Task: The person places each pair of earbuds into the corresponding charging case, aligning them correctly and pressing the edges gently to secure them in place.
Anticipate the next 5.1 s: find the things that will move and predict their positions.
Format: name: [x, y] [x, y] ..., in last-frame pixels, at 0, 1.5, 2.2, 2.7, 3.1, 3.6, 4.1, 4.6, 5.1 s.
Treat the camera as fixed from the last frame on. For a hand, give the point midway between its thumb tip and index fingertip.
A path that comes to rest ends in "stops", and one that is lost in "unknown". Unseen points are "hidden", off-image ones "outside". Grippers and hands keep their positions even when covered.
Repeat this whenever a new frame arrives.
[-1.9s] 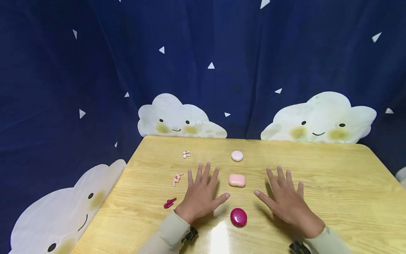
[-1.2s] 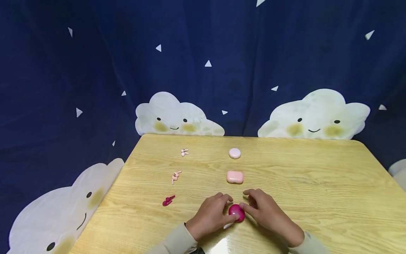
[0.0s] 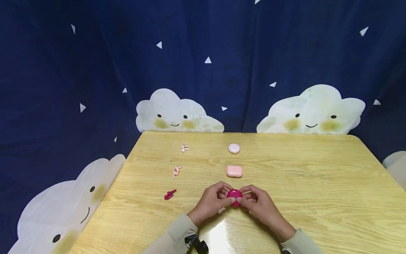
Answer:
round magenta charging case: [235, 198] [237, 191] stops
left hand: [235, 195] [235, 190] [235, 187] [234, 186] [234, 185] [235, 186] [218, 184] [177, 182] [173, 193]
right hand: [239, 196] [241, 190] [241, 188] [241, 186] [242, 188] [240, 194] stops

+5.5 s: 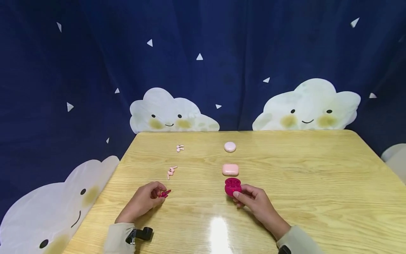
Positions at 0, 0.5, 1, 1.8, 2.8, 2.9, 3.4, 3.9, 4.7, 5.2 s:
magenta earbud: [161, 195] [158, 195] [159, 195] [196, 172] [223, 178] [224, 179] [226, 182] [229, 184] [230, 188] hidden
left hand: [167, 195] [166, 192] [163, 191] [199, 174] [227, 180] [227, 180] [229, 183] [232, 184] stops

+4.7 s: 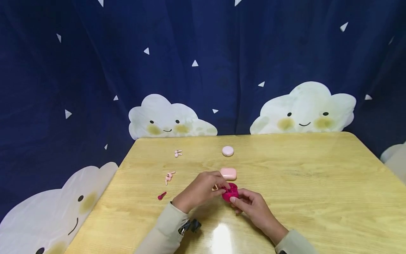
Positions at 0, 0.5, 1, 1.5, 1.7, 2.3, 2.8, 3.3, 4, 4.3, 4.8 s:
magenta earbud: [162, 195] [162, 195] [163, 195] [164, 194] [164, 194] [173, 187] [181, 181] [203, 175] [223, 176] [225, 177] [228, 182]
left hand: [229, 192] [226, 190] [193, 180] [164, 195] [163, 196] [165, 192] [185, 185] [207, 179] [227, 179] [230, 181] [232, 183]

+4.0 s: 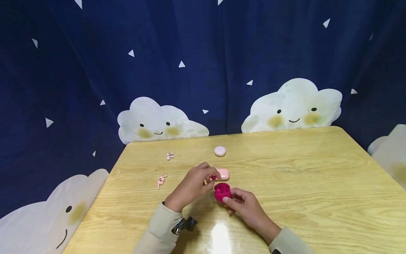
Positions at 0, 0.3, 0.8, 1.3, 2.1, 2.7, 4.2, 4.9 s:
magenta earbud: [213, 178] [216, 179] [219, 184] [222, 186] hidden hidden hidden hidden
left hand: [218, 180] [221, 182] [223, 184] [227, 187] [228, 189] [228, 191] [221, 193] [220, 193]
right hand: [225, 198] [225, 197] [225, 198] [225, 198] [225, 198] [225, 199] [226, 197] [229, 190]

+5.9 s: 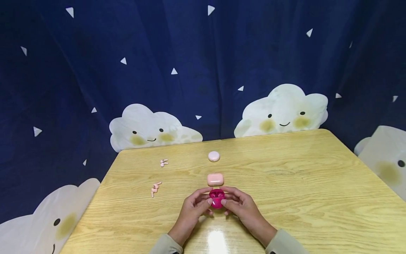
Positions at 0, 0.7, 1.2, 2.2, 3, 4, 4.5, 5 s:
round magenta charging case: [217, 199] [217, 199] [217, 200] [218, 203] [218, 207] [218, 208] [218, 211] [218, 212]
left hand: [214, 194] [214, 195] [215, 196] [216, 199] [216, 203] stops
right hand: [223, 195] [223, 195] [222, 196] [221, 200] [222, 203] stops

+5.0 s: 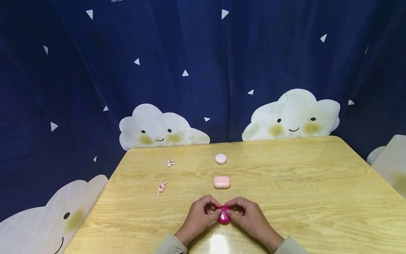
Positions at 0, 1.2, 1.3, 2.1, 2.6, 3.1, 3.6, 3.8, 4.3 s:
left hand: [223, 209] [223, 210] [223, 210] [211, 186] [207, 178] [208, 175] [209, 177] stops
right hand: [227, 209] [227, 209] [227, 209] [239, 184] [243, 173] [239, 172] [237, 175] [236, 177] [235, 178]

